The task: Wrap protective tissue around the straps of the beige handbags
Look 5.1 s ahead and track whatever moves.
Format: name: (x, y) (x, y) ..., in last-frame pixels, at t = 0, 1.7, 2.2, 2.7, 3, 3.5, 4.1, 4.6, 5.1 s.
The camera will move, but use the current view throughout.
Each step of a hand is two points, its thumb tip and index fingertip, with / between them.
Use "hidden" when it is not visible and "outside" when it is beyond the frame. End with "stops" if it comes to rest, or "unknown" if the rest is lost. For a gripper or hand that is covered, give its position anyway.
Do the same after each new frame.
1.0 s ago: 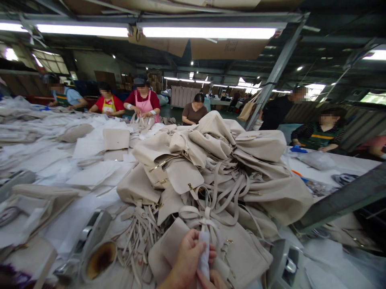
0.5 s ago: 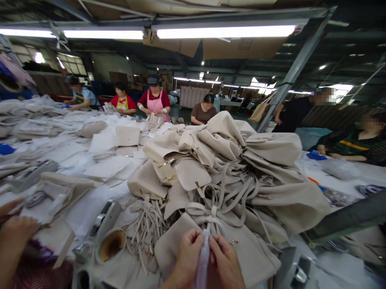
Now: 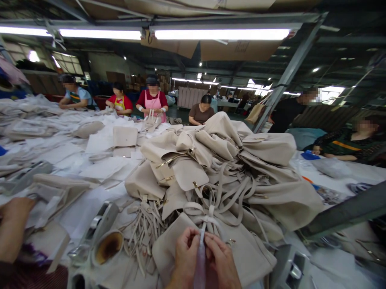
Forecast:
beige handbag with straps: (213, 249) hidden (216, 247) (212, 254) (213, 253) (214, 253) (213, 254) stops
white protective tissue: (200, 255) hidden (205, 252) (201, 257) (206, 254) (199, 251) (196, 267) stops
right hand: (202, 235)/(198, 236) (233, 247)/(228, 248) unknown

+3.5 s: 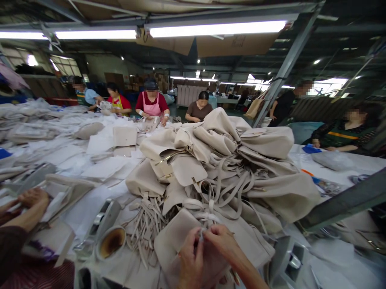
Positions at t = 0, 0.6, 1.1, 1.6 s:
white protective tissue: (198, 243) (195, 258) stops
left hand: (203, 239)/(202, 230) (202, 242)/(200, 241) (199, 241)/(196, 242) (201, 244)/(189, 246)
right hand: (205, 232)/(210, 242) (201, 234)/(202, 233) (198, 238)/(199, 249) (198, 240)/(196, 243)

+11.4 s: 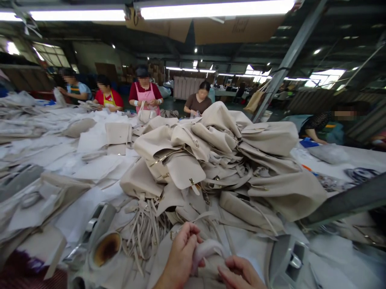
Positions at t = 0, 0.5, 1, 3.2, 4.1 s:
beige handbag with straps: (196, 267) (204, 263) (199, 265) (213, 276) (224, 267)
white protective tissue: (205, 250) (213, 242) (215, 243) (226, 232) hidden
left hand: (200, 234)/(199, 235) (207, 231)/(212, 230) (225, 288)/(231, 280) (222, 245)/(218, 247) (266, 261)/(258, 253)

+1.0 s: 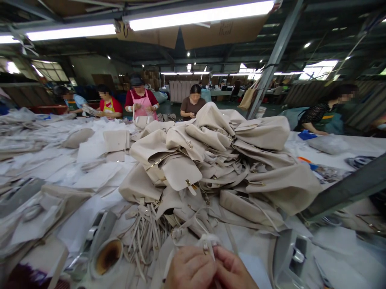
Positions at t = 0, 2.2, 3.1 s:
beige handbag with straps: (193, 263) (207, 273) (218, 264)
white protective tissue: (208, 241) (218, 229) hidden
left hand: (218, 283)/(224, 276) (214, 242)/(212, 244) (258, 255)/(252, 248)

